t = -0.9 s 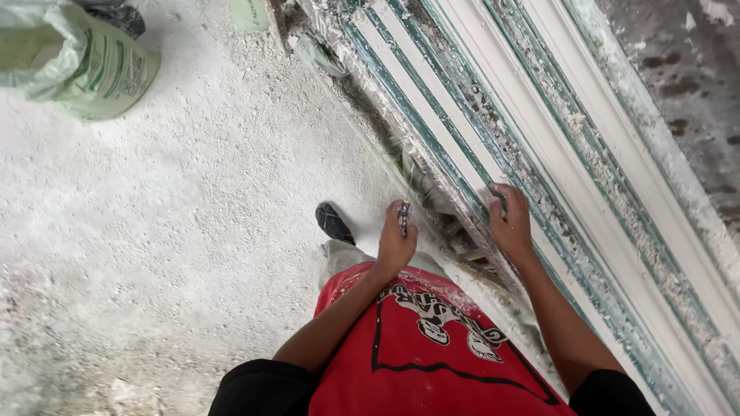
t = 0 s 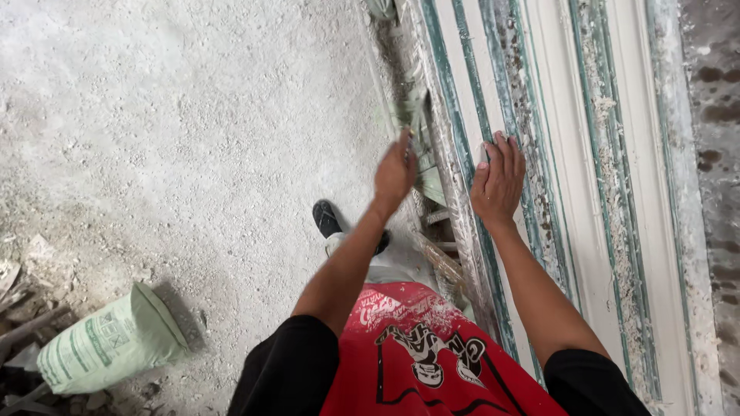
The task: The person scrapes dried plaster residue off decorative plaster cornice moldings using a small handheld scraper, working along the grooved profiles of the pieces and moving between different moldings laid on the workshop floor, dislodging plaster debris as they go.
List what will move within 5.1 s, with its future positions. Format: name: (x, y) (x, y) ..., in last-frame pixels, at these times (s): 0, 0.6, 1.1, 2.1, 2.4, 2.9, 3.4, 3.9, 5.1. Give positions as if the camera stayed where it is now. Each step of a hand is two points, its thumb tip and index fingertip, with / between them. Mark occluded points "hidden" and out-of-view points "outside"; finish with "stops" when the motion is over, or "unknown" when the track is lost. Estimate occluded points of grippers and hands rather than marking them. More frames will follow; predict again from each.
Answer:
small metal hand scraper: (413, 129) (424, 154) (416, 143) outside outside outside outside outside outside
left hand: (417, 154)/(408, 127) (420, 162)/(415, 138) (422, 146)/(412, 127) (385, 26)/(378, 2) (377, 14)/(370, 1) outside outside outside outside
right hand: (484, 162)/(485, 145) (479, 160)/(484, 145) (479, 167)/(485, 152) (485, 181)/(489, 167) (469, 141)/(473, 122) (429, 13)/outside (420, 20)/outside (442, 7)/outside outside

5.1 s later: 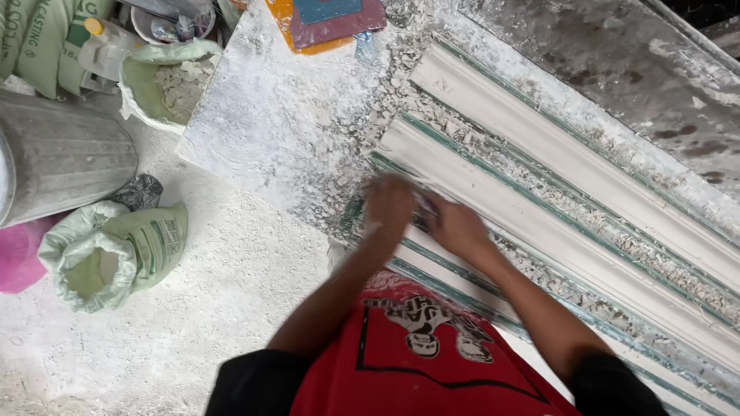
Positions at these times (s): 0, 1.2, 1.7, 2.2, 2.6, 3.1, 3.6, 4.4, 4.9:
small metal hand scraper: (419, 202) (394, 169) (405, 177) (469, 214) (520, 246) (480, 214) (558, 254) (550, 258) (531, 254)
left hand: (396, 201)/(394, 183) (378, 174)/(394, 174) (386, 180)/(405, 182) (452, 210)/(469, 218) (496, 241)/(509, 241) (468, 218)/(482, 213) (555, 250)/(546, 249) (536, 256)/(542, 252) (516, 253)/(530, 250)
right hand: (427, 216)/(424, 191) (540, 295)/(554, 290) (536, 291)/(550, 286) (535, 289)/(552, 286) (530, 286)/(557, 287) (583, 316)/(605, 315) (595, 316)/(614, 314) (598, 321)/(616, 318) (595, 324)/(612, 322)

